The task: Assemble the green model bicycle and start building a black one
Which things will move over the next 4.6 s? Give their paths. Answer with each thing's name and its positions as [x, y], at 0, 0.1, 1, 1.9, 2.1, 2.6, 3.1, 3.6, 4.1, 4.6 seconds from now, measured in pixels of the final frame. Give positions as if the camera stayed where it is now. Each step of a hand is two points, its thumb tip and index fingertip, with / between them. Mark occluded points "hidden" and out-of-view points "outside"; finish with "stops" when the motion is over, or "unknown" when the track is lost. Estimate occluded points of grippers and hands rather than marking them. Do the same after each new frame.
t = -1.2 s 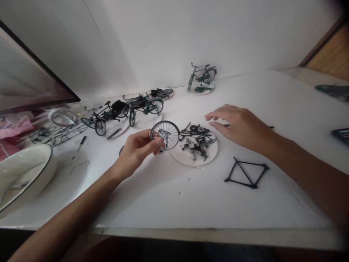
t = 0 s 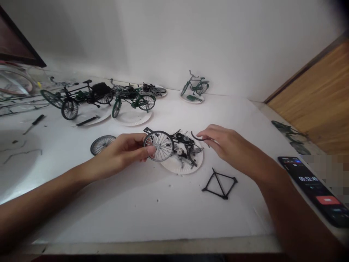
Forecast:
spoked model bicycle wheel with black tire: [159, 146] [161, 144] [157, 147] [163, 152] [159, 154] [161, 146] [163, 151] [162, 154] [160, 152] [160, 150]
small curved black fender with silver stays: [197, 138] [200, 135] [176, 144] [178, 158] [175, 160] [178, 143] [178, 144] [176, 149] [173, 147] [173, 143]
left hand: [157, 147]/[151, 155] [157, 145]/[152, 157] [154, 149]/[153, 139] [155, 151]/[163, 134] [155, 152]/[164, 137] [156, 149]/[154, 149] [159, 155]/[154, 155] [160, 159]/[152, 164] [160, 155]/[154, 161] [160, 151]/[155, 155]
right hand: [207, 138]/[198, 140] [209, 136]/[201, 137] [185, 146]/[176, 144] [176, 164]/[173, 161] [175, 170]/[173, 162] [183, 150]/[178, 142] [176, 154]/[179, 152] [170, 160]/[175, 162] [168, 157]/[172, 155] [169, 162]/[168, 138]

